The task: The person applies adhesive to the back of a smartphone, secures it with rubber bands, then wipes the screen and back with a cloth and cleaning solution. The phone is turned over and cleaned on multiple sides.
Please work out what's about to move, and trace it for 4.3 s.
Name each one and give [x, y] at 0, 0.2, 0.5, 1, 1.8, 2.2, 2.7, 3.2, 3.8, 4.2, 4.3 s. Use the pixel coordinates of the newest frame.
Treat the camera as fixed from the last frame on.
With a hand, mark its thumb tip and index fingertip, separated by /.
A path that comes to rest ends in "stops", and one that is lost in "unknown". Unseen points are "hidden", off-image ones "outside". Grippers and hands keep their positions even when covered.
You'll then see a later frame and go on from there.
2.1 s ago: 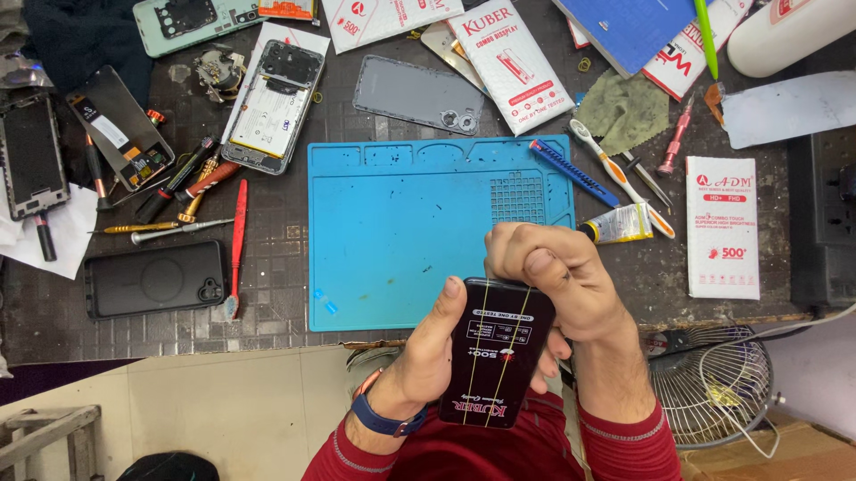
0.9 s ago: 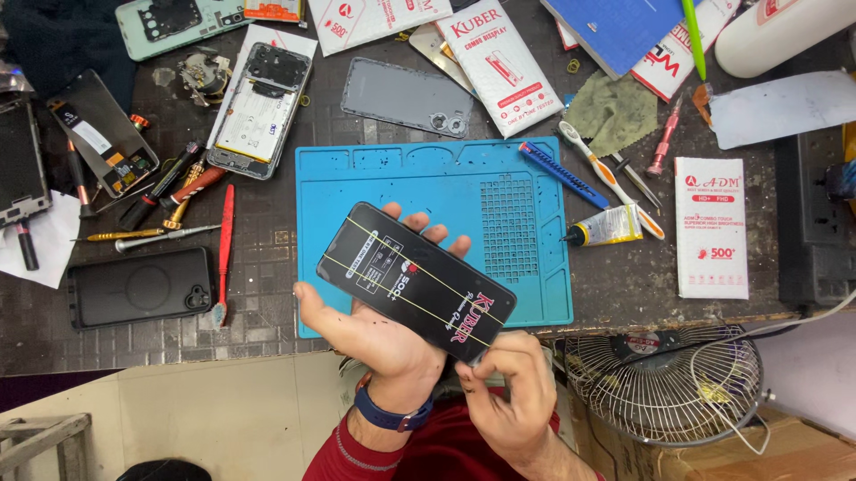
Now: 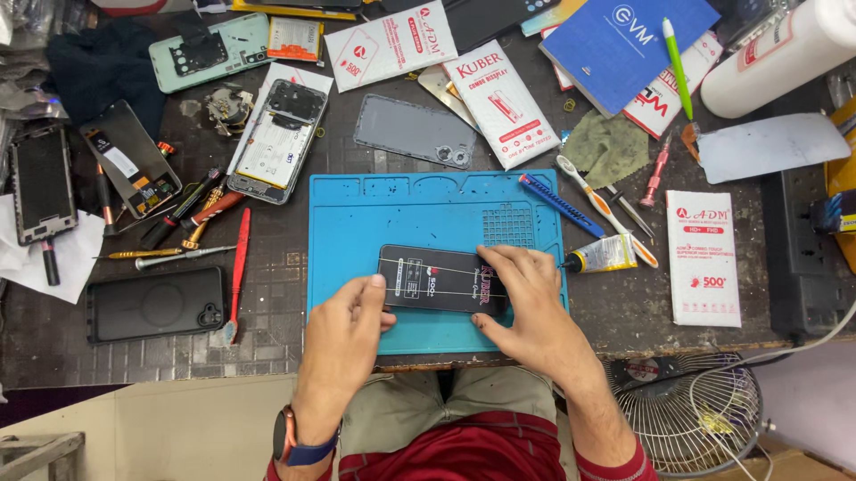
yellow adhesive tube: [603, 254] [603, 254] [603, 254] [589, 286] [478, 339] [488, 337] [506, 361] [506, 365] [499, 362] [492, 365] [502, 370]
small black tube cap: [614, 196] [614, 196] [614, 196] [614, 196] [629, 192] [598, 276] [549, 348] [555, 350] [540, 361] [523, 372] [520, 379]
left hand: [379, 281]/[381, 287] [400, 289]/[371, 278] [402, 295]/[369, 280] [462, 331]/[398, 256] [510, 353]/[508, 332] [498, 332]/[509, 346] [523, 363]/[538, 372] [524, 366]/[539, 378] [529, 364]/[521, 361] [514, 362]/[511, 368] [506, 348]/[503, 373]
right hand: [478, 322]/[481, 249] [478, 317]/[477, 249] [531, 299]/[541, 234] [565, 305]/[584, 264] [612, 184]/[622, 189] [613, 272]/[609, 258] [576, 343]/[559, 327] [582, 343]/[566, 329] [542, 356]/[561, 341] [527, 364]/[542, 352] [524, 368]/[539, 358]

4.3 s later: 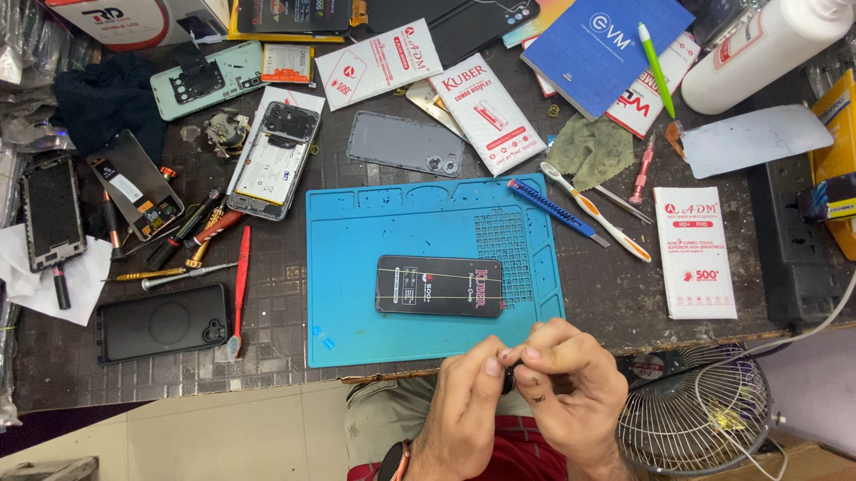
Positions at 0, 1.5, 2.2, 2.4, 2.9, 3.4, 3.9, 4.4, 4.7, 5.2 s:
yellow adhesive tube: [500, 378] [756, 213] stops
small black tube cap: [510, 377] [740, 153] stops
olive green cloth: [591, 151] [581, 143] [476, 307] [443, 309] [403, 313] [499, 313] [442, 356] [446, 320] [465, 316] [458, 299]
white cleaning solution bottle: [756, 55] [756, 55] [756, 55] [756, 55] [754, 40] [654, 233] [501, 339] [500, 305] [518, 301] [608, 253]
white bottle cap: outside outside outside outside [831, 86] [806, 224] [648, 149] [621, 159] [606, 164] [606, 164]
left hand: [499, 350]/[498, 377] [364, 341]/[396, 338] [492, 303]/[493, 273] [446, 303]/[460, 308] [420, 309]/[433, 306] [571, 337]/[491, 285] [532, 370]/[461, 315] [526, 350]/[474, 272] [536, 350]/[495, 270] [434, 308]/[472, 266]
right hand: [517, 370]/[531, 359] [582, 167]/[597, 151] [513, 302]/[506, 279] [661, 103]/[688, 68] [773, 32]/outside [661, 288]/[773, 197] [622, 153]/[676, 136] [570, 178]/[581, 144] [508, 342]/[517, 250] [545, 273]/[569, 227]

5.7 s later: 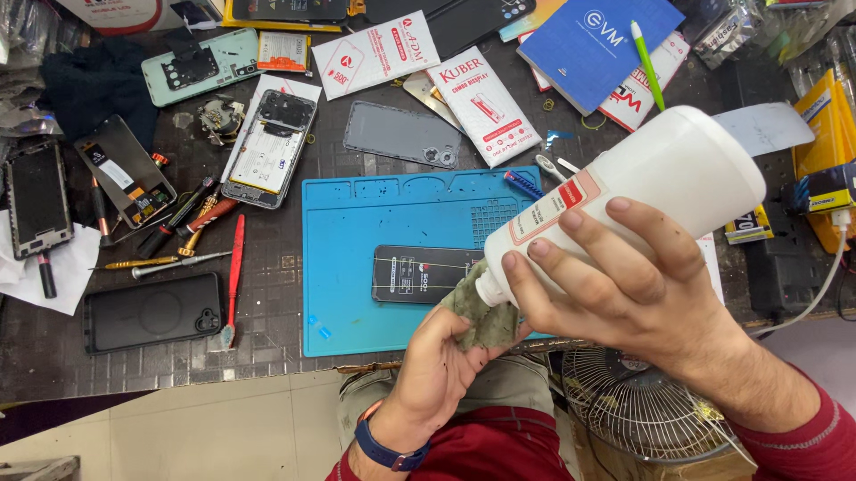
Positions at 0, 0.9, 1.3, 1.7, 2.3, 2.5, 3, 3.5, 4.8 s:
yellow adhesive tube: [748, 222] [748, 222] [748, 222] [748, 222] [748, 222] [748, 222] [748, 222] [748, 222] [732, 192]
olive green cloth: [481, 313] [488, 310] [491, 308] [489, 302] [492, 297] [492, 298] [491, 298] [478, 302] [504, 330]
white cleaning solution bottle: [629, 200] [650, 183] [654, 181] [641, 190] [665, 107] [626, 101] [601, 101] stops
white bottle cap: [609, 164] [609, 164] [609, 164] [609, 164] [609, 164] [609, 164] [604, 163] [688, 47] [645, 59]
left hand: [465, 314]/[504, 274] [469, 310]/[511, 277] [472, 306]/[517, 270] [470, 308]/[514, 262] [469, 310]/[517, 269] [471, 309]/[519, 270] [470, 308]/[518, 272] [457, 312]/[503, 273] [477, 323]/[523, 301]
right hand: [525, 286]/[517, 261] [542, 261]/[536, 269] [532, 272]/[534, 258] [558, 251]/[557, 231] [626, 129]/[719, 74] [587, 113]/[672, 65] [596, 176]/[614, 142] [678, 68]/[708, 47] [695, 197]/[733, 185]

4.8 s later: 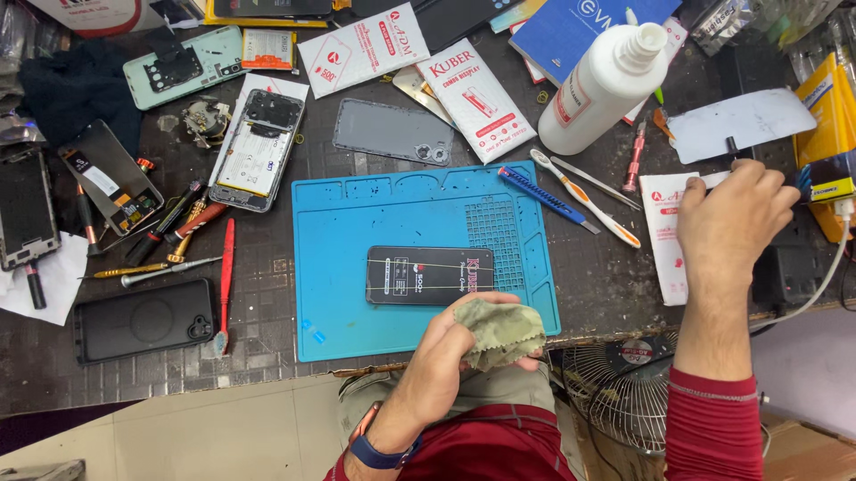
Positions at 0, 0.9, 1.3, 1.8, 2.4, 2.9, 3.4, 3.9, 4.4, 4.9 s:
yellow adhesive tube: [737, 180] [718, 192] [710, 197] stops
small black tube cap: [732, 146] [711, 144] [701, 143] stops
olive green cloth: [499, 333] [486, 337] [482, 332] [481, 340] [548, 355] [544, 315] [486, 334] [478, 253] [471, 239] [471, 272]
left hand: [471, 326]/[519, 303] [455, 335]/[506, 301] [451, 329]/[487, 279] [451, 329]/[467, 261] [472, 306]/[452, 235] [453, 310]/[432, 254] [449, 242]/[452, 228] [449, 251]/[448, 231] [444, 252]/[445, 230] [442, 250]/[445, 233]
right hand: [698, 186]/[738, 173] [659, 61]/[662, 36] [537, 254]/[534, 236] [509, 349]/[505, 352] [579, 354]/[566, 345] [544, 329]/[547, 319] [473, 333]/[484, 322] [471, 260]/[475, 249] [464, 245]/[466, 234] [462, 275]/[466, 262]

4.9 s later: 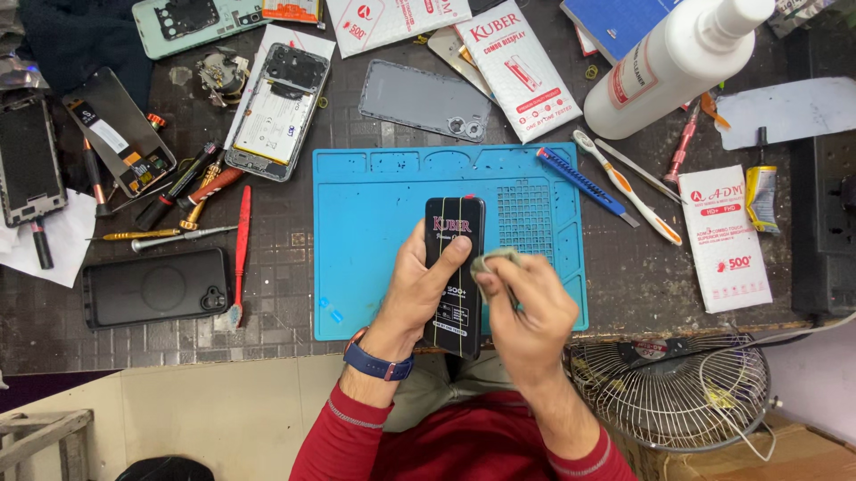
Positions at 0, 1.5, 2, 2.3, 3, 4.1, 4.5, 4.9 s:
black smartphone with Kuber screen film and rubber bands: [453, 277] [455, 278] [452, 272] [451, 273] [455, 273] [440, 270] [432, 289] [440, 289]
olive green cloth: [495, 267] [501, 222] [492, 214] [493, 287] [492, 256] [545, 324] [518, 268] [488, 247]
left hand: [464, 239]/[468, 219] [468, 243]/[468, 218] [464, 240]/[464, 213] [463, 236]/[461, 214] [466, 239]/[464, 215] [437, 232]/[445, 228] [419, 226]/[463, 232] [432, 230]/[480, 236]
right hand: [485, 269]/[490, 256] [495, 233]/[497, 222] [490, 223]/[490, 214] [489, 288]/[488, 279] [490, 259]/[492, 251] [566, 315]/[547, 302] [536, 259]/[520, 256] [523, 244]/[515, 226]

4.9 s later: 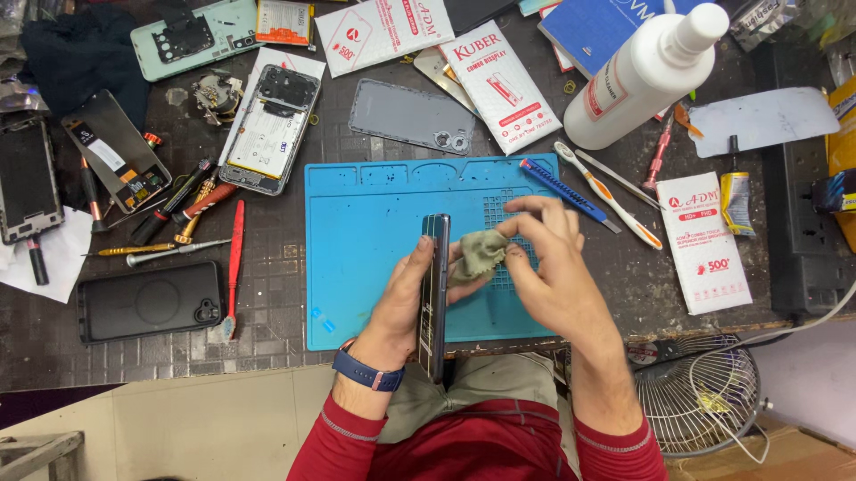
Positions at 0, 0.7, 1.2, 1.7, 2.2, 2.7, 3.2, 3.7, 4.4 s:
black smartphone with Kuber screen film and rubber bands: [433, 297] [434, 294] [437, 282] [422, 272] [419, 268] stops
white cleaning solution bottle: [634, 81] [634, 81] [634, 81] [626, 83] [593, 174] [575, 195] [586, 186] [663, 120] [571, 181]
white bottle cap: [704, 25] [801, 22] hidden hidden hidden [674, 196] stops
left hand: [424, 240]/[471, 244] [419, 242]/[450, 245] [423, 245]/[453, 237] [369, 239]/[426, 225] [362, 238]/[421, 222] [361, 242]/[412, 216] stops
right hand: [511, 250]/[503, 233] [752, 59]/[774, 24] [687, 206]/[700, 156] [585, 111]/[662, 52] [554, 199]/[540, 189] [528, 219]/[514, 225] [527, 217]/[552, 186] [599, 145]/[673, 99] [525, 209]/[509, 217]

